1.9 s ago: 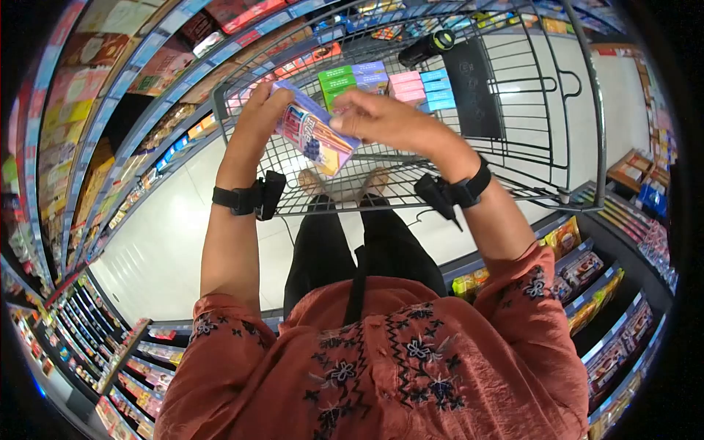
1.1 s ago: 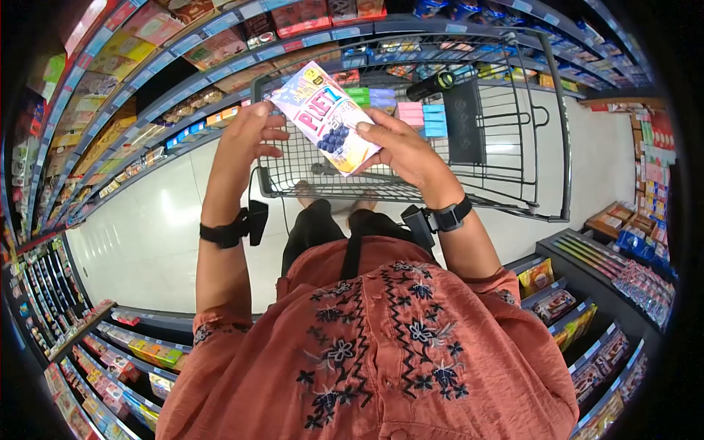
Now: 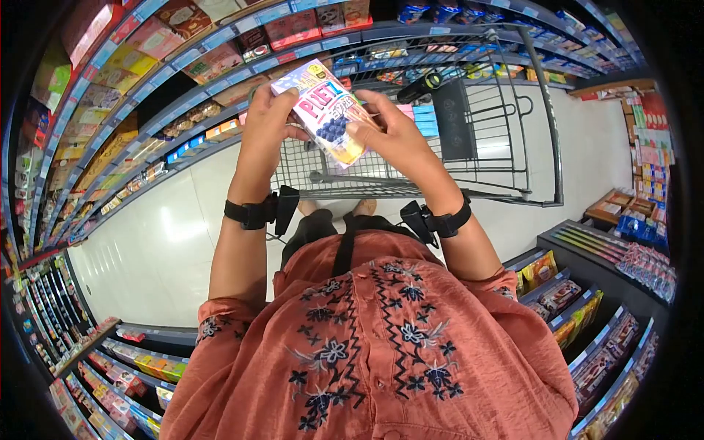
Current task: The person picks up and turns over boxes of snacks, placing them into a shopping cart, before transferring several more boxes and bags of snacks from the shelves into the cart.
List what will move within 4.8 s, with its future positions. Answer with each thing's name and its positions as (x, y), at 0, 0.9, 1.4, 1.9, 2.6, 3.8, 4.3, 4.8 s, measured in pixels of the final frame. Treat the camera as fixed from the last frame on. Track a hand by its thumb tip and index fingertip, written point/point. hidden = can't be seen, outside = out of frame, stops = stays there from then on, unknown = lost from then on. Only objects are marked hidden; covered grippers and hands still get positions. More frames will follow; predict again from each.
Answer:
purple blueberry Pretz box: (327, 112) (386, 125) (375, 128) (367, 129) (385, 113) (385, 113) (386, 113) (381, 115)
left hand: (294, 89)/(297, 87) (335, 81)/(343, 89) (349, 94)/(355, 78) (346, 100)/(347, 96) (378, 113)/(380, 102) (379, 117)/(384, 110) (380, 119)/(383, 109) (366, 96)/(363, 91)
right hand: (352, 126)/(357, 98) (426, 121)/(374, 117) (388, 132)/(370, 138) (392, 130)/(383, 135) (435, 129)/(424, 131) (434, 131)/(424, 132) (435, 130)/(425, 132) (424, 103)/(415, 104)

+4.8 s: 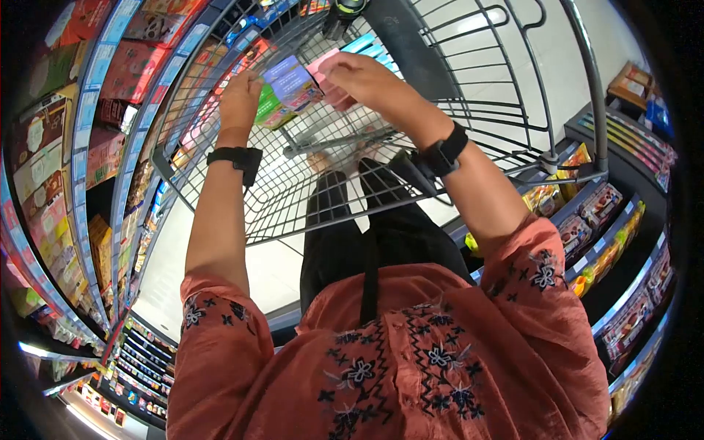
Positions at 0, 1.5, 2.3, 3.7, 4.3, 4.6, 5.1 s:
left hand: (262, 83)/(255, 77) (269, 102)/(272, 90) (278, 91)/(267, 83) (270, 82)/(264, 68) (258, 82)/(249, 71) (266, 88)/(258, 77) (280, 98)/(273, 87)
right hand: (328, 72)/(319, 77) (296, 71)/(292, 67) (298, 78)/(286, 68) (295, 74)/(289, 73) (296, 68)/(290, 61) (299, 83)/(294, 72) (305, 85)/(291, 74)

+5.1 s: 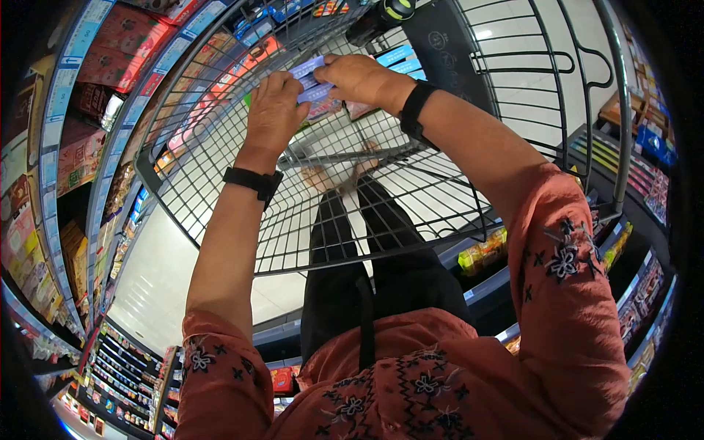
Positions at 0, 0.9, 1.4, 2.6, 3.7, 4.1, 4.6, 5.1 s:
purple blueberry Pretz box: (318, 99) (320, 106) (317, 98) (317, 98) (318, 101) (315, 110) (312, 110) (303, 111)
tray of green and purple Pretz boxes: (295, 97) (295, 97) (295, 97) (290, 100) (293, 100) (291, 103) (288, 104) (274, 109)
left hand: (306, 105)/(300, 91) (305, 111)/(304, 93) (268, 97)/(251, 80) (284, 140)/(282, 144) (277, 138)/(282, 141) (264, 137)/(265, 146) (246, 109)/(254, 110) (251, 121)/(254, 121)
right hand: (335, 94)/(320, 78) (337, 98)/(325, 86) (337, 87)/(326, 65) (332, 128)/(338, 127) (327, 130)/(337, 137) (349, 145)/(342, 134) (325, 137)/(328, 133) (318, 128)/(321, 115)

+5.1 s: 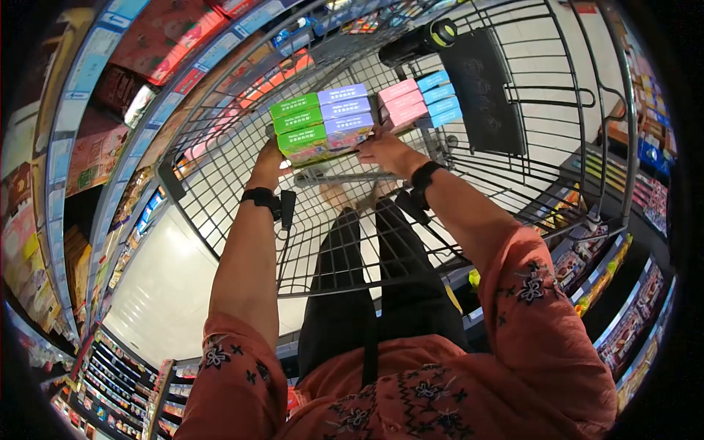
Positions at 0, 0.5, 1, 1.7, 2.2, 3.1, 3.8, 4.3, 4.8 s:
purple blueberry Pretz box: (350, 129) (386, 113) (316, 322) (151, 344) (109, 282) (91, 260) (83, 261) (80, 251) (83, 240)
purple blueberry Pretz box: (342, 93) (377, 55) (235, 165) (120, 312) (89, 252) hidden hidden hidden hidden
tray of green and purple Pretz boxes: (323, 124) (336, 103) (227, 311) (144, 331) (108, 275) (93, 259) (87, 263) (84, 256) (85, 244)
left hand: (291, 135)/(290, 135) (257, 124)/(267, 124) (158, 328)/(179, 275) (138, 344)/(148, 327) (103, 289)/(118, 278) (88, 264)/(101, 256) (83, 262)/(97, 258) (77, 254)/(88, 246) (74, 244)/(80, 234)
right hand: (359, 147)/(360, 134) (376, 138)/(369, 128) (342, 328)/(334, 265) (174, 339)/(170, 319) (124, 277)/(127, 263) (101, 263)/(109, 247) (86, 262)/(98, 248) (81, 251)/(89, 236) (81, 231)/(91, 221)

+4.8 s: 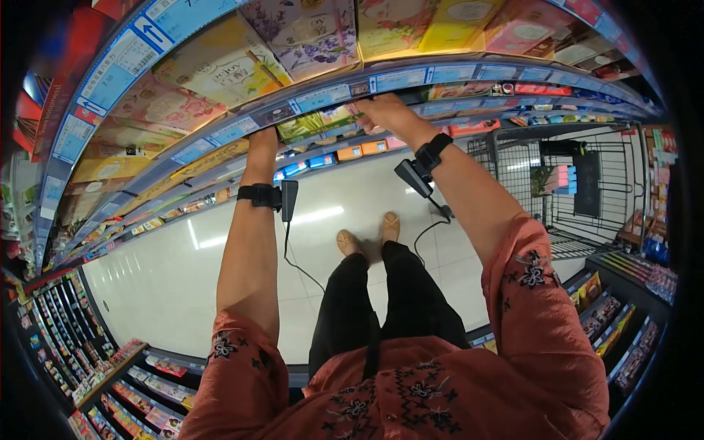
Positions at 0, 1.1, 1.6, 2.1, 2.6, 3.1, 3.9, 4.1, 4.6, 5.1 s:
purple blueberry Pretz box: (337, 114) (317, 117) (310, 118) (311, 119) hidden hidden hidden hidden hidden hidden
tray of green and purple Pretz boxes: (317, 121) (301, 123) (293, 126) (294, 127) (298, 115) stops
left hand: (267, 111)/(276, 112) (271, 140)/(270, 136) (274, 158)/(260, 145) (276, 154)/(264, 142) (335, 236)/(333, 229) (517, 224)/(511, 206) (524, 239)/(511, 226) (550, 204)/(537, 195) (549, 173)/(540, 158) (545, 174)/(541, 160)
right hand: (353, 103)/(356, 108) (335, 109)/(343, 115) (326, 112)/(334, 117) (330, 112)/(339, 117) (415, 201)/(417, 190) (531, 251)/(532, 243) (608, 214)/(601, 209) (608, 195)/(600, 197) (572, 197)/(567, 199) (568, 195)/(562, 200)

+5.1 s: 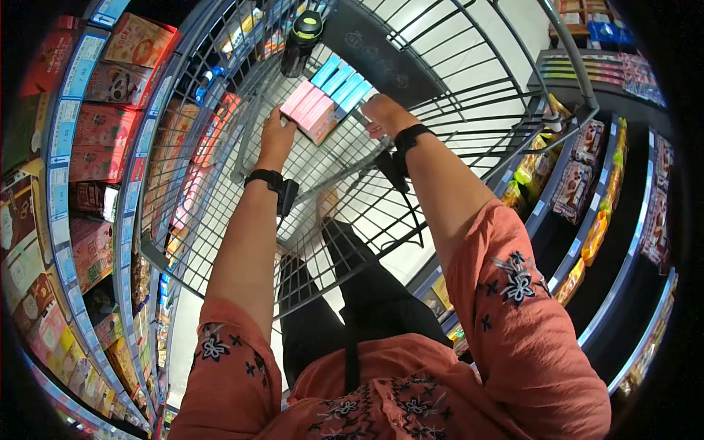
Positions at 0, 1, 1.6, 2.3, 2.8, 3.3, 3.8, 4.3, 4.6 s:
tray of pink and blue Pretz boxes: (326, 98) (300, 109) (298, 108) (266, 96) (154, 317) (173, 383) (153, 354) (125, 328) (119, 327)
left hand: (295, 120)/(281, 103) (259, 123)/(257, 115) (257, 122)/(268, 124) (207, 133)/(230, 123) (117, 343)/(137, 300) (162, 395)/(173, 370) (150, 366)/(163, 347) (121, 338)/(133, 324) (113, 334)/(120, 321)
right hand: (361, 105)/(364, 114) (343, 82)/(338, 92) (334, 78)/(330, 90) (314, 45)/(305, 63) (208, 333)/(195, 263) (179, 386)/(181, 364) (141, 348)/(154, 334) (109, 313)/(122, 305) (98, 310)/(112, 303)

